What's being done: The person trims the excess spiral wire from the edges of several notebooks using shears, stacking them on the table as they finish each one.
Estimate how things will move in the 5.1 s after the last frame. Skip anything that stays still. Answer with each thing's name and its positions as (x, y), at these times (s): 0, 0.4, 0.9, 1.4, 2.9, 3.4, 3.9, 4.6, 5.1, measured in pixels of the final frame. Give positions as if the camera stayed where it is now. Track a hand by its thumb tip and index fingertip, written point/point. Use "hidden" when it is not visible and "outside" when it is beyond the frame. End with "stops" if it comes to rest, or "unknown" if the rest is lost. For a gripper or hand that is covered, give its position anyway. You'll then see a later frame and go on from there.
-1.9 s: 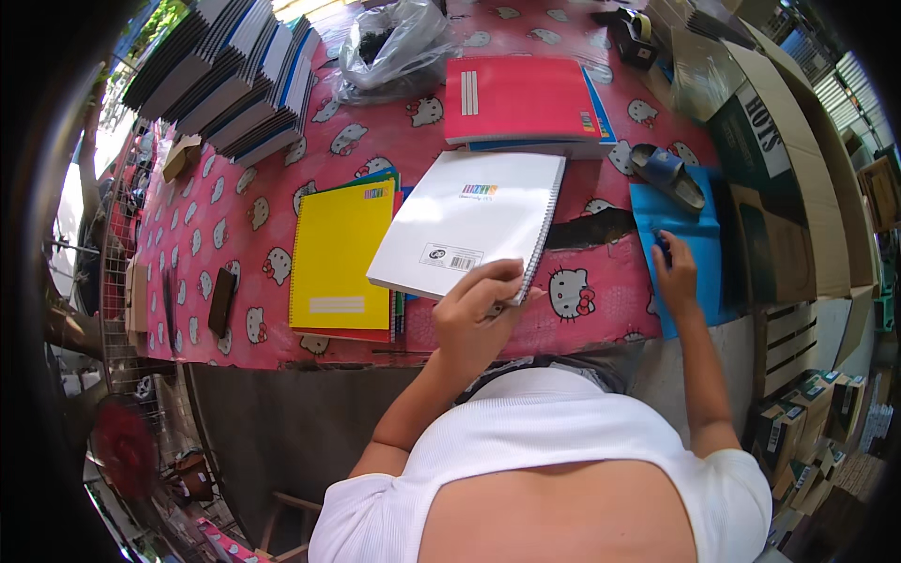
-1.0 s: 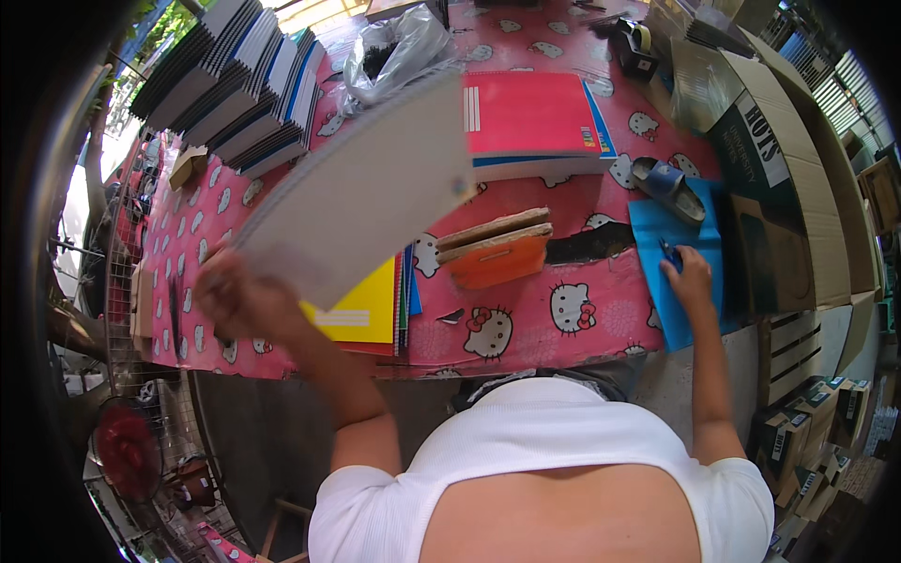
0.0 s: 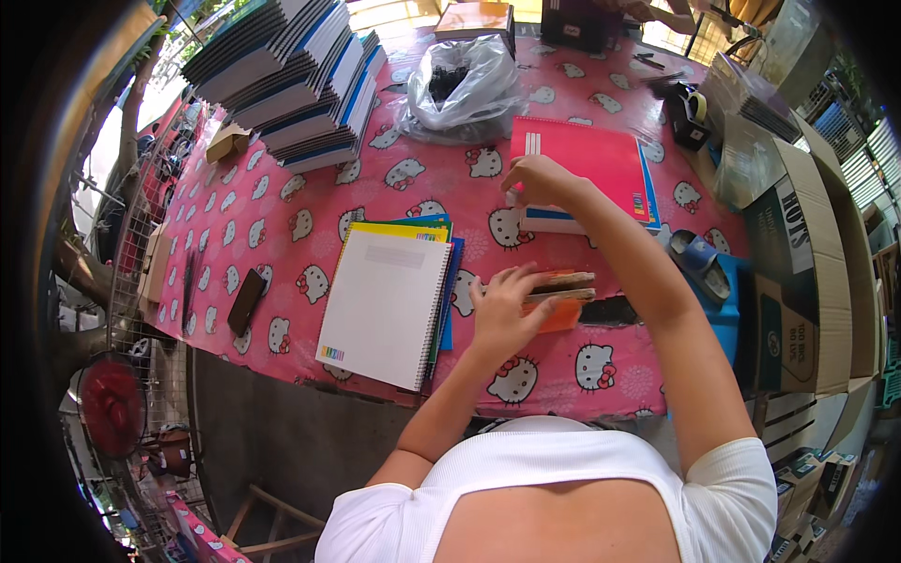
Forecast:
pink notebook: (580, 167) (580, 167) (578, 165) (580, 166) (541, 275) (550, 281) (547, 284) stops
left hand: (555, 302)/(542, 274) (558, 306)/(555, 278) (495, 173)/(511, 185) (499, 177)/(507, 181) (577, 283)/(586, 244) (625, 303)/(629, 292) (630, 317)/(622, 301) (625, 314)/(624, 294) (613, 316)/(618, 304)
right hand: (522, 205)/(503, 190) (519, 202)/(504, 194) (521, 197)/(510, 184) (518, 196)/(522, 178) (591, 324)/(599, 302) (751, 288)/(758, 285) (672, 327)/(680, 307) (650, 326)/(657, 309) (642, 317)/(654, 312)

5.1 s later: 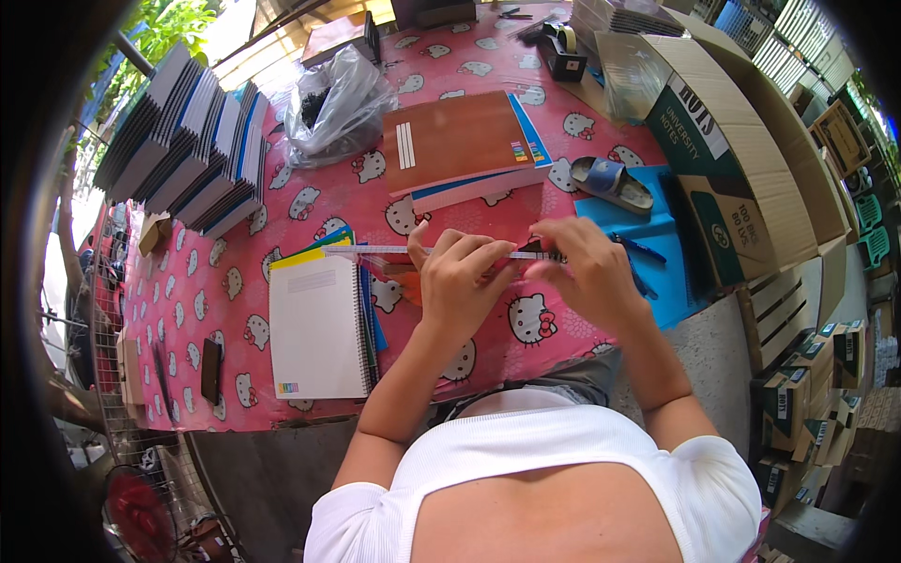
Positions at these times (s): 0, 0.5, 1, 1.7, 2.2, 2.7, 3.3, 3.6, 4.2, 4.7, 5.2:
pink notebook: (432, 258) (430, 261) (437, 252) (460, 249) (457, 253) (449, 249) (337, 251) (402, 246) (409, 262) (409, 261) (386, 232)
blue slide sandal: (611, 184) (609, 168) (577, 215) (473, 200) (434, 179) (376, 195) (568, 191) stops
blue-handled wire shears: (641, 258) (641, 258) (641, 258) (641, 258) (641, 258) (641, 258) (641, 258) (624, 253) (480, 381) (472, 353) (557, 280)
black spiral wire coil: (560, 256) (569, 265) (566, 259) (530, 240) (496, 242) (457, 239) (315, 226) (474, 269) (473, 270) (473, 267) (387, 234)
left hand: (510, 263)/(509, 249) (498, 272)/(487, 246) (505, 266)/(488, 232) (440, 254)/(410, 238) (399, 247)/(364, 227) (359, 244)/(321, 225) (234, 303)/(209, 293) (465, 324)/(452, 312) (457, 324)/(458, 313) (457, 323)/(456, 311) (317, 303)/(304, 311)
right hand: (533, 252)/(545, 243) (617, 199)/(630, 180) (558, 236)/(543, 204) (500, 218)/(475, 183) (464, 220)/(437, 188) (419, 212)/(382, 183) (611, 231)/(626, 207) (627, 259)/(631, 240) (508, 359)/(497, 347) (504, 352)/(507, 310) (555, 273)/(557, 255)

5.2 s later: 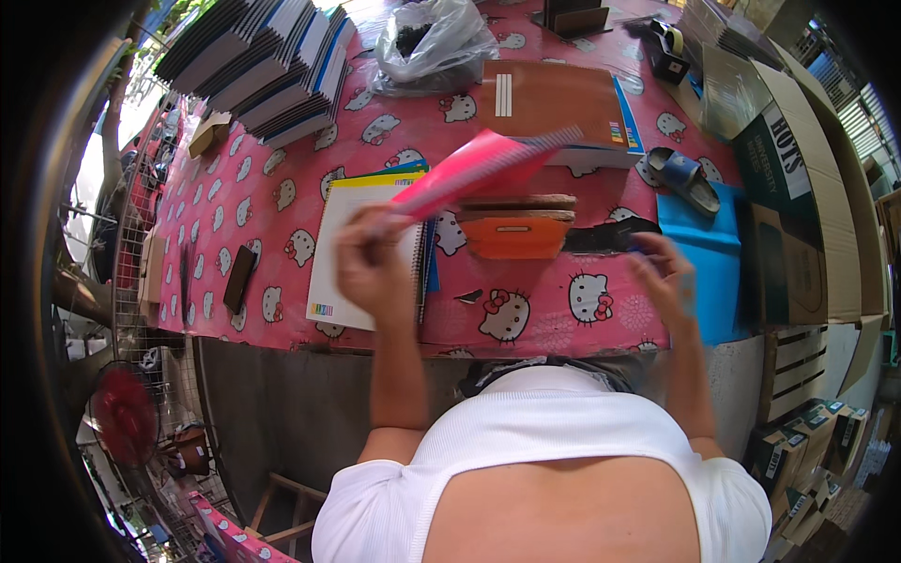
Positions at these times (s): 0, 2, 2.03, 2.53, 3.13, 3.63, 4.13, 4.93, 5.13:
pink notebook: (472, 172) (360, 249) stops
brown notebook: (552, 103) (555, 142) (567, 150) (516, 194) (526, 192) (522, 195) (517, 197) stops
blue-handled wire shears: (650, 262) (724, 267) stops
left hand: (390, 222)/(373, 226) (479, 145)/(474, 125) (482, 146)/(476, 123) (578, 196)/(579, 127) (610, 206)/(609, 194) (619, 215)/(607, 205) (618, 220)/(606, 205) (611, 220)/(604, 201) (609, 221)/(606, 205)
right hand: (631, 259)/(636, 242) (650, 178)/(675, 154) (641, 189)/(660, 166) (580, 253)/(585, 239) (753, 220)/(759, 214) (664, 234)/(668, 212) (656, 223)/(650, 213) (638, 231)/(648, 211) (643, 228)/(649, 211)

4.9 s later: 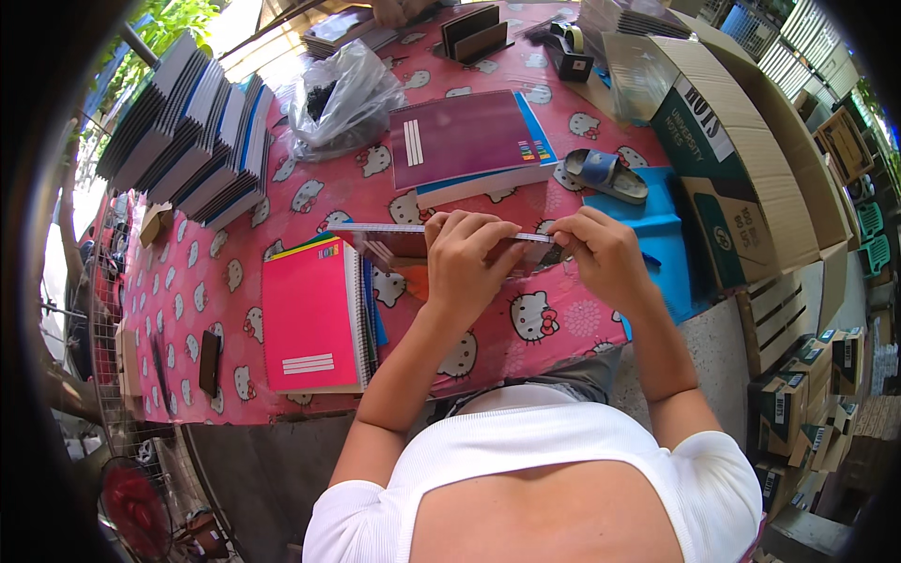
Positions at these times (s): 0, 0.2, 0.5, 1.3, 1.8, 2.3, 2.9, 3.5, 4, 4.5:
brown notebook: (429, 243) (428, 246) (427, 245) (431, 257) (430, 244) (439, 240) (446, 253) (449, 251) (452, 254) (441, 250)
blue slide sandal: (605, 175) (605, 175) (605, 175) (609, 161) (585, 194) (541, 172) (539, 182) (491, 179) (491, 157) (435, 180)
black spiral wire coil: (570, 242) (573, 242) (581, 245) (560, 265) (550, 238) (537, 216) (526, 240) (494, 233) (493, 235) (457, 229)
left hand: (523, 243)/(512, 227) (521, 245)/(514, 231) (519, 247)/(513, 233) (513, 268)/(498, 245) (507, 249)/(494, 239) (496, 227)/(476, 202) (480, 239)/(452, 207) (451, 238)/(421, 213) (417, 248)/(392, 225) (387, 237)/(351, 216)
right hand: (552, 247)/(557, 224) (557, 242)/(558, 224) (555, 240)/(556, 230) (610, 190)/(624, 163) (581, 203)/(570, 178) (567, 213)/(544, 169) (529, 227)/(502, 191) (496, 217)/(480, 184) (474, 209)/(445, 178) (445, 219)/(410, 191)

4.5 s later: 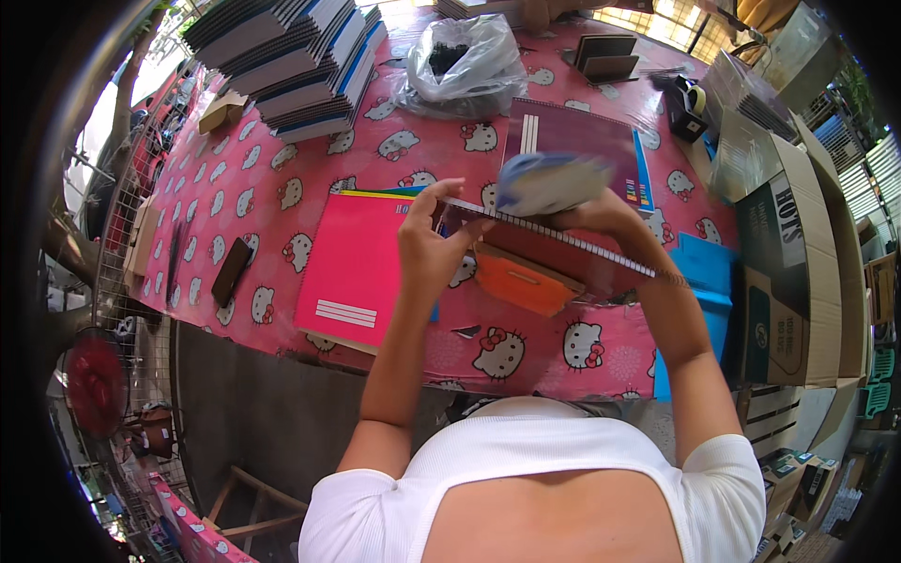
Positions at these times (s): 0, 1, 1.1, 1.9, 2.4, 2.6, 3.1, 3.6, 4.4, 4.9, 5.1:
brown notebook: (542, 253) (550, 254) (558, 241) (491, 249) (495, 251) (492, 241) (276, 235) (351, 282) stops
blue slide sandal: (553, 183) (687, 193) (689, 230) (693, 237) stops
blue-handled wire shears: (677, 323) (677, 323) (677, 323) (604, 354) (585, 370) (582, 349) (682, 299) (688, 320) stops
black spiral wire coil: (563, 239) (557, 232) (583, 216) (581, 282) (585, 286) (573, 280) (301, 289) (453, 259) hidden hidden hidden
left hand: (491, 220)/(461, 184) (464, 203)/(453, 188) (487, 178)/(472, 161) (554, 335)/(551, 323) (546, 334)/(555, 327) (532, 299)/(531, 293) (154, 226)/(175, 213) (289, 559)/(537, 537) (336, 239)/(400, 270) (484, 145)/(496, 155) (493, 135)/(502, 142)
right hand: (546, 223)/(522, 183) (668, 222)/(687, 204) (684, 255)/(707, 241) (598, 367)/(613, 329) (589, 366)/(576, 361) (599, 346)/(591, 336) (664, 287)/(676, 275) (552, 222)/(551, 207) (518, 164)/(502, 159) (511, 174)/(506, 165) (523, 148)/(515, 139)

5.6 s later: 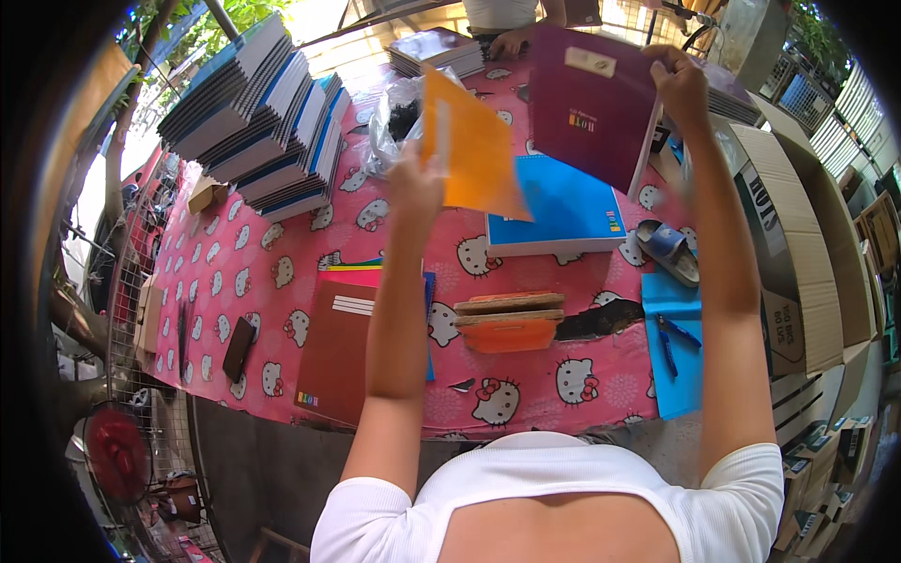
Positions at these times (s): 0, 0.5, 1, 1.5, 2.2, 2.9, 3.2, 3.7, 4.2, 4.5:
purple notebook: (594, 106) (575, 205) (588, 217) stops
orange notebook: (472, 148) (372, 191) (532, 247) (509, 307) (507, 306) (503, 332) (507, 324) (506, 310) (505, 322) (506, 318)
black spiral wire coil: hidden hidden hidden hidden (632, 321) (618, 369) (625, 348) (623, 327) (629, 361) (639, 333)
left hand: (432, 158)/(419, 145) (326, 246)/(321, 233) (438, 285)/(430, 263) (568, 329)/(576, 283) (585, 314)/(578, 301) (572, 370)/(564, 353) (581, 343)/(573, 326) (576, 325)/(574, 312) (568, 348)/(569, 333) (577, 338)/(568, 310)
right hand: (645, 67)/(632, 57) (530, 248)/(525, 223) (581, 300)/(581, 293) (622, 311)/(629, 304) (649, 323)/(647, 302) (614, 374)/(609, 358) (618, 353)/(614, 339) (609, 330)/(616, 313) (652, 275)/(651, 261) (673, 260)/(688, 244)

